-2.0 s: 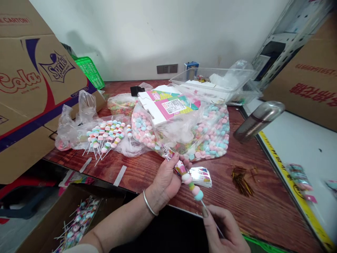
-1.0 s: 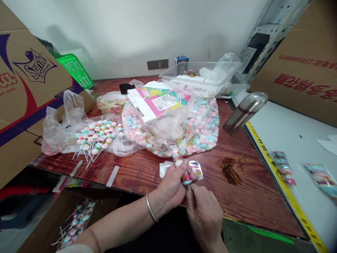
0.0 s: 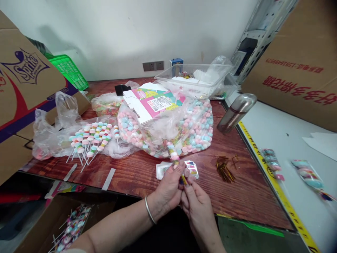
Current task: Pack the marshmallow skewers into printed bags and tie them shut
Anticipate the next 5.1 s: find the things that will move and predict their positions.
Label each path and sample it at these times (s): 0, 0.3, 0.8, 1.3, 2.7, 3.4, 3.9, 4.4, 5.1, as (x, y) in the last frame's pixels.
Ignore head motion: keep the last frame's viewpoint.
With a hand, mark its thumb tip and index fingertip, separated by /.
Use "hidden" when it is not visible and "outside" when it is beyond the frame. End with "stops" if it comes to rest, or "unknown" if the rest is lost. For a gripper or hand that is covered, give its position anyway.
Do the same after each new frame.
pastel marshmallow skewer: (177, 164) (178, 161) (179, 163) (189, 175) (205, 162) (195, 155) (198, 159) (195, 157) (199, 158)
printed clear candy bag: (175, 159) (176, 156) (177, 158) (188, 170) (209, 161) (199, 153) (202, 157) (200, 154) (204, 156)
gold twist tie: hidden hidden hidden hidden (198, 163) (186, 161) stops
left hand: (182, 159)/(185, 167) (187, 166)/(194, 171) (188, 170)/(197, 172) (199, 185)/(203, 186) (187, 163)/(192, 166) (188, 159)/(188, 161) (186, 163)/(191, 161) (185, 163)/(191, 167) (190, 165)/(198, 161)
right hand: (185, 182)/(181, 189) (187, 177)/(183, 171) (190, 183)/(185, 174) (197, 185)/(190, 191) (205, 170)/(206, 171) (191, 165)/(192, 167) (189, 165)/(187, 167) (188, 166)/(186, 171) (188, 166)/(190, 169)

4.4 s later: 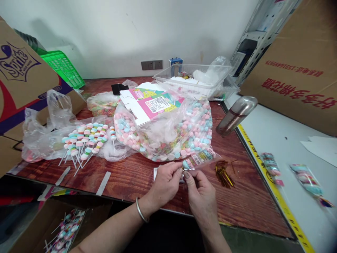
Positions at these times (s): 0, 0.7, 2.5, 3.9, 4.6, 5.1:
printed clear candy bag: hidden hidden (177, 172) (174, 173) (163, 170) (164, 172)
left hand: (184, 168)/(190, 173) (188, 171)/(197, 166) (77, 201)/(78, 196) (175, 169)/(174, 164) (162, 163)/(159, 162) (167, 167)/(163, 168)
right hand: (186, 172)/(184, 177) (187, 172)/(188, 175) (187, 169)/(191, 169) (186, 176)/(188, 174) (196, 185)/(194, 174) (179, 177)/(176, 176)

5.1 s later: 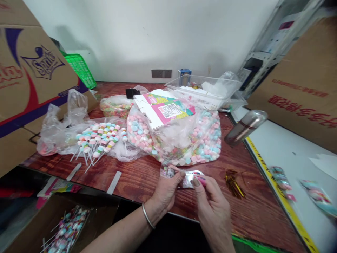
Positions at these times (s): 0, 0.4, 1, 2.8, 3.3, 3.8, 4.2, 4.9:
printed clear candy bag: (182, 176) (159, 170) (57, 173) (168, 162) (172, 167) (175, 165) (180, 170) (181, 168)
pastel marshmallow skewer: hidden hidden (102, 147) hidden (189, 191) (189, 194) (188, 191) (189, 186)
left hand: (185, 171)/(179, 172) (154, 163)/(152, 167) (55, 168)/(57, 176) (172, 152)/(171, 155) (175, 156)/(173, 159) (181, 158)/(179, 163) (186, 162)/(186, 168) (182, 159)/(185, 165)

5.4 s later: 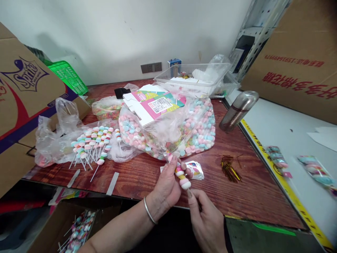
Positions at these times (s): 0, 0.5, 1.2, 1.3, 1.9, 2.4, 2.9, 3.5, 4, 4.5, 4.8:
printed clear candy bag: (175, 165) (169, 158) (171, 162) (174, 165) (175, 164) (175, 167) (177, 167) (182, 164) (180, 167) (180, 165) (180, 162)
left hand: (175, 155)/(180, 162) (173, 155)/(174, 156) (169, 153)/(177, 160) (170, 154)/(178, 161) (173, 155)/(182, 160) (176, 155)/(177, 159) (172, 153)/(181, 158) (185, 161)/(191, 168) (179, 154)/(180, 157) (183, 156)/(185, 160) (178, 154)/(186, 160)
right hand: (189, 194)/(186, 197) (192, 188)/(189, 201) (192, 194)/(190, 203) (190, 195)/(190, 195) (193, 193)/(190, 196) (187, 193)/(187, 200) (188, 188)/(188, 199) (189, 186)/(186, 188) (190, 189)/(187, 198) (189, 189)/(187, 192) (192, 185)/(191, 200)

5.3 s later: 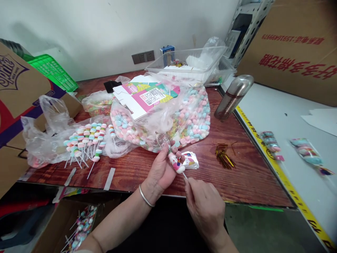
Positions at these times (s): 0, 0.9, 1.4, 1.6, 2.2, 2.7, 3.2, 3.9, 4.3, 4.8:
printed clear candy bag: (171, 153) (179, 162) (175, 165) (173, 173) (165, 156) (168, 150) (168, 150) (191, 166) (194, 156) (201, 153)
pastel marshmallow skewer: (176, 163) (179, 173) (176, 177) (174, 184) (170, 164) (171, 154) (171, 155) (191, 171) (191, 158) (197, 153)
left hand: (168, 143)/(173, 142) (185, 154)/(191, 160) (182, 160)/(186, 165) (178, 167)/(183, 173) (170, 153)/(174, 153) (182, 160)/(190, 163) (180, 160)/(183, 160) (195, 178)/(198, 179) (188, 162)/(188, 165) (187, 156)/(194, 158)
right hand: (187, 182)/(185, 183) (188, 178)/(183, 172) (183, 183)/(181, 187) (183, 194)/(180, 199) (183, 193)/(182, 207) (184, 176)/(178, 176) (187, 178)/(186, 170) (198, 179)/(192, 183) (238, 148)/(235, 152) (194, 160)/(193, 167)

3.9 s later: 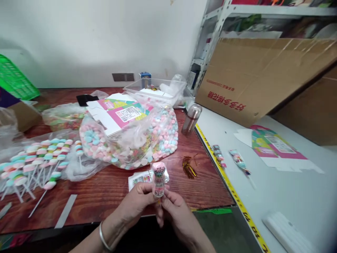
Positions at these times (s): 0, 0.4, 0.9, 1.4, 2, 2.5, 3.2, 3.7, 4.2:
printed clear candy bag: (158, 179) (162, 169) (168, 166) (166, 162) (162, 164) (161, 165) (162, 162) (160, 160) (167, 163)
pastel marshmallow skewer: (158, 184) (159, 172) (165, 167) (163, 164) (159, 166) (158, 166) (160, 164) (157, 162) (164, 164)
gold twist tie: hidden hidden (159, 168) (156, 170) (164, 167) (156, 173) (177, 164) (189, 168) (160, 169)
left hand: (160, 191)/(164, 192) (157, 176)/(158, 179) (156, 170)/(162, 171) (153, 168)/(158, 166) (151, 171)/(156, 168) (153, 170)/(157, 167) (152, 169)/(157, 164) (151, 166)/(155, 163) (156, 169)/(159, 165)
right hand: (164, 191)/(160, 197) (197, 160)/(196, 163) (161, 173)/(161, 180) (157, 173)/(157, 179) (169, 172)/(168, 175) (173, 171)/(171, 174) (181, 171)/(180, 173) (189, 172)/(188, 175) (163, 172)/(162, 177)

